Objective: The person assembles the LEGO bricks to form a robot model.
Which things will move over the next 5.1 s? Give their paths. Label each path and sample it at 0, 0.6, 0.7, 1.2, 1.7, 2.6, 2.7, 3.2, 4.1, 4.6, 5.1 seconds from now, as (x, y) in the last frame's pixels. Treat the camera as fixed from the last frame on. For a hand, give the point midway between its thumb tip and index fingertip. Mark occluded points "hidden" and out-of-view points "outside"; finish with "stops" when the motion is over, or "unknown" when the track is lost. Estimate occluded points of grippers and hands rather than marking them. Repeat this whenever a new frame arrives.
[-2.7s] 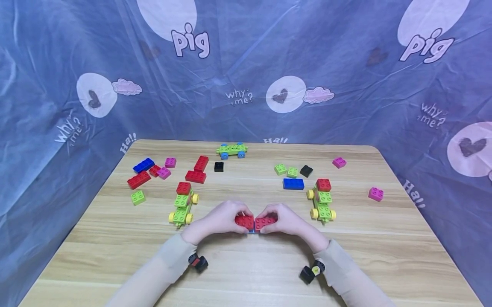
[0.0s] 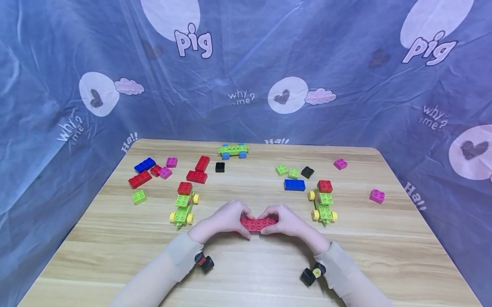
long red brick assembly with blue underside: (257, 224) (255, 225) (255, 225) (254, 225) (252, 226) (251, 226) (252, 224) (255, 217) (257, 213) (257, 209) (258, 204)
green yellow-wheeled car with red brick: (184, 206) (184, 206) (184, 206) (184, 206) (184, 206) (184, 206) (184, 206) (184, 206) (183, 207) (190, 206) (209, 209)
left hand: (257, 232) (255, 232) (253, 231) (242, 226) (235, 212) (200, 181) (197, 181) (190, 182) (189, 188) (194, 187) (215, 190)
right hand: (263, 228) (264, 229) (264, 229) (262, 229) (249, 227) (248, 229) (248, 229) (251, 222) (253, 216) (254, 214) (254, 207)

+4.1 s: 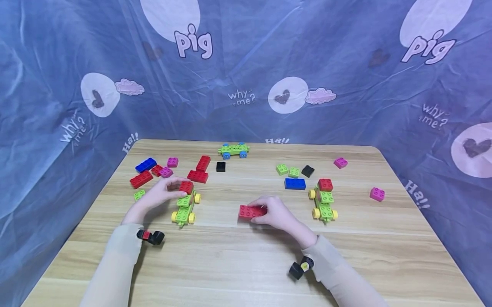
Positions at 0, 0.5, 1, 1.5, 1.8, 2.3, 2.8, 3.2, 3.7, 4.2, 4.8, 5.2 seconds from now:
long red brick assembly with blue underside: (258, 211) (258, 208) (259, 202) (259, 194) (259, 192) (258, 194) (255, 195) stops
green yellow-wheeled car with red brick: (185, 206) (191, 205) (210, 207) (228, 213) (236, 216) (240, 220) stops
left hand: (190, 188) (195, 186) (216, 189) (235, 195) (243, 198) (248, 202) (246, 204) stops
right hand: (254, 215) (255, 212) (255, 205) (255, 196) (254, 194) (254, 196) (251, 198) stops

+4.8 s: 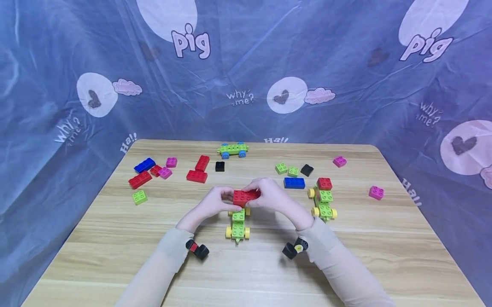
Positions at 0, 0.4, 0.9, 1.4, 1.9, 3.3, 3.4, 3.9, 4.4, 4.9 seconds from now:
left hand: (246, 206) (245, 207) (245, 205) (245, 205) (245, 205) (245, 204) (245, 204) (245, 203) (245, 192) (253, 184)
right hand: (249, 200) (247, 200) (240, 198) (240, 198) (240, 198) (240, 199) (240, 199) (240, 195) (258, 181) (288, 173)

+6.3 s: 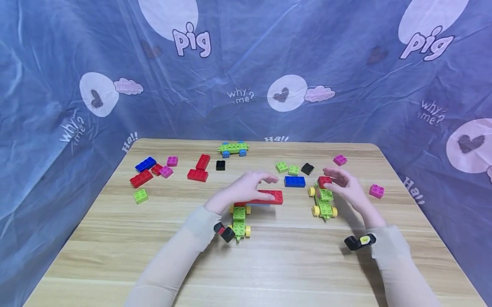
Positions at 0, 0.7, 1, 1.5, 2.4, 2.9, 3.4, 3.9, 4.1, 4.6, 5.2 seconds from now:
green yellow-wheeled car with red brick: (324, 199) (325, 198) (325, 198) (321, 201) (290, 211) (280, 214) (275, 215) stops
right hand: (333, 178) (330, 183) (330, 183) (328, 185) (293, 194) (283, 197) (278, 199) stops

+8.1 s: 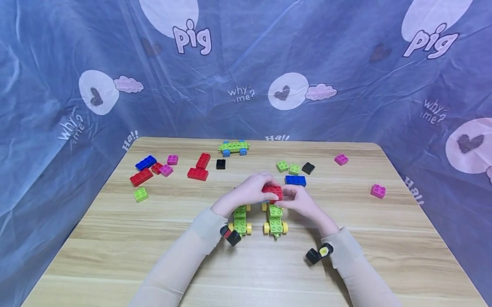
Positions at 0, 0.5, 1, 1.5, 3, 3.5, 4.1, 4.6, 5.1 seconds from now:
long red brick assembly with blue underside: (271, 191) (271, 191) (270, 191) (271, 192) (257, 193) stops
left hand: (285, 193) (285, 194) (285, 194) (285, 195) (233, 165) (230, 162) (231, 164) stops
right hand: (279, 200) (279, 200) (279, 200) (279, 200) (266, 189) (258, 191) stops

